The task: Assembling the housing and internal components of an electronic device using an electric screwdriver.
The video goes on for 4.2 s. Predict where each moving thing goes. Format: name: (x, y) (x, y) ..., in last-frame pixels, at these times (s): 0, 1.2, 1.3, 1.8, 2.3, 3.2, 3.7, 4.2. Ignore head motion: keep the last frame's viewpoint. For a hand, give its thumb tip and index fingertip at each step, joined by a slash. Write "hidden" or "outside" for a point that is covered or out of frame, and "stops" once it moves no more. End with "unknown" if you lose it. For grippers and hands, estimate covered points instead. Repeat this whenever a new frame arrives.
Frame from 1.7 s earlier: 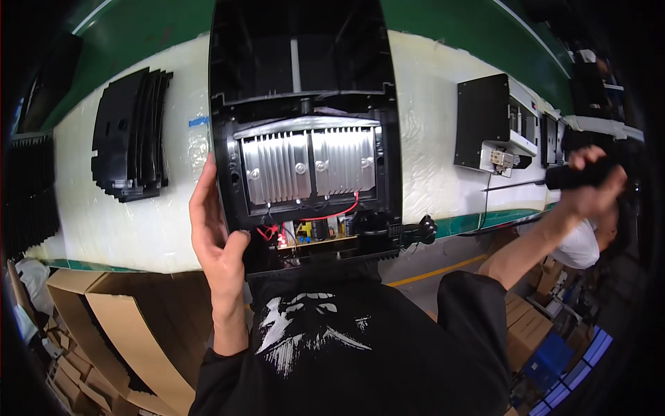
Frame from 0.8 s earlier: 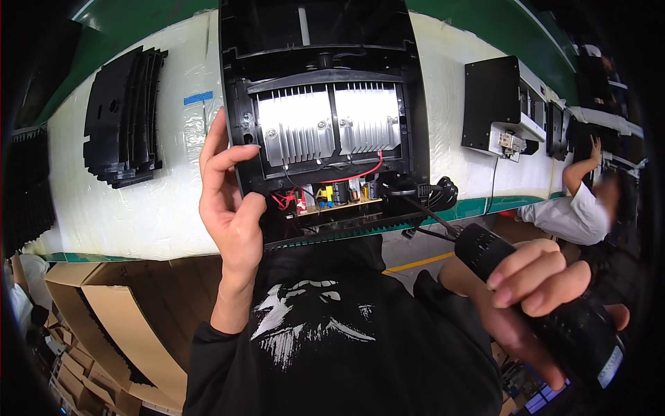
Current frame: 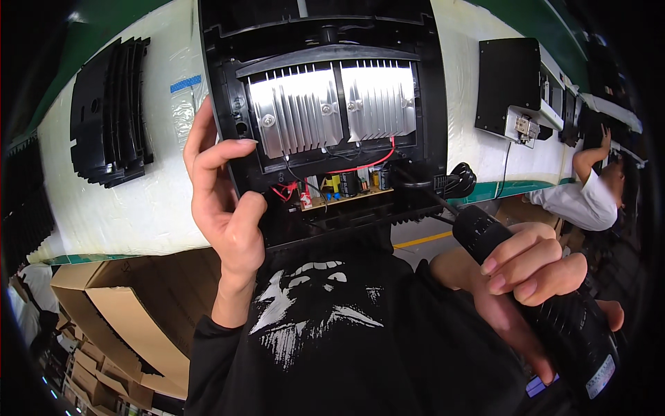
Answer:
black device housing with heat sinks: (327, 78) (321, 63) (323, 65) (317, 66) (321, 65) (307, 62) (305, 62) (298, 60)
black electric screwdriver: (535, 291) (603, 245) (606, 237) (593, 118) (614, 316) (418, 372) (382, 372) (385, 362)
left hand: (252, 197)/(249, 143) (232, 172)/(225, 125) (233, 172)/(226, 129) (245, 176)/(243, 177) (268, 150)/(275, 157) (275, 157)/(295, 161) (284, 149)/(282, 173) (292, 156)/(274, 179)

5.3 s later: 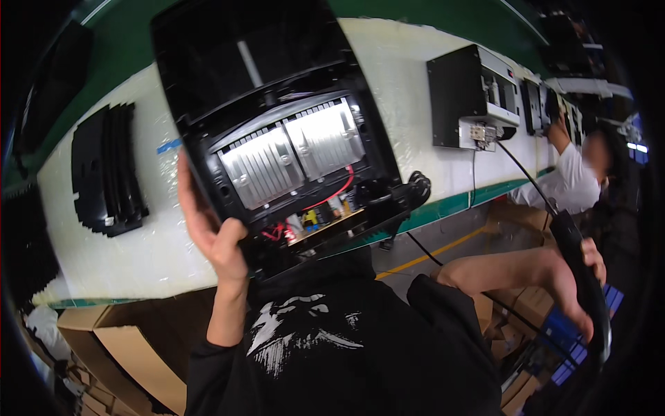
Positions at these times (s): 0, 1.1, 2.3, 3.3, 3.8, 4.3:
black device housing with heat sinks: (279, 114) (272, 125) (264, 145) stops
black electric screwdriver: (578, 270) (577, 118) (467, 34) (452, 65) (436, 53) (600, 207)
left hand: (237, 225)/(183, 149) (230, 233)/(187, 149) (223, 250)/(184, 172) (224, 256)/(180, 180) (228, 259)/(178, 178) (226, 251)/(181, 174)
right hand: (584, 343)/(611, 284) (606, 112)/(588, 97) unknown

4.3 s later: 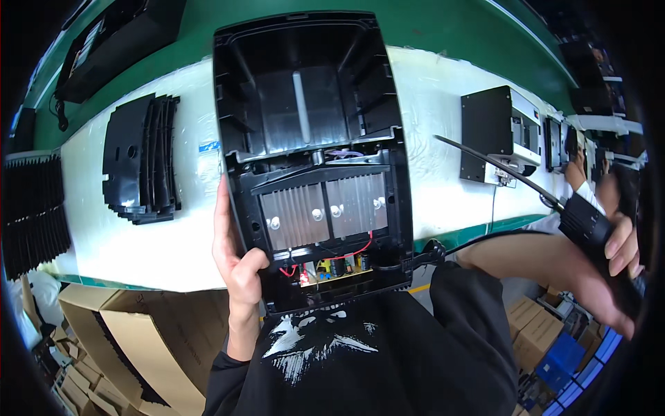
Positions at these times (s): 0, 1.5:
black device housing with heat sinks: (312, 161) (322, 183)
black electric screwdriver: (601, 248) (612, 234)
left hand: (262, 258)/(226, 178) (249, 268)/(235, 180)

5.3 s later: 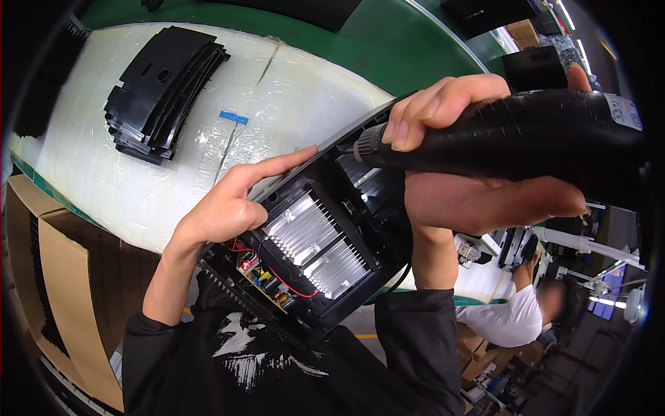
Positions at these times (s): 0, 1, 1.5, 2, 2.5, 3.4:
black device housing with heat sinks: (335, 213) (322, 210) (327, 218) (349, 199) (360, 187) (362, 194)
black electric screwdriver: (501, 135) (417, 118) (497, 134) (535, 344) (516, 358) (549, 253)
left hand: (256, 221)/(313, 152) (259, 214)/(317, 155) (263, 206)/(312, 152) (317, 106)/(376, 127) (413, 128)/(423, 154) (348, 315)/(395, 289)
right hand: (578, 234)/(439, 81) (573, 253)/(402, 95) (601, 318)/(592, 147) (527, 396)/(561, 363) (508, 396)/(539, 370) (574, 252)/(562, 242)

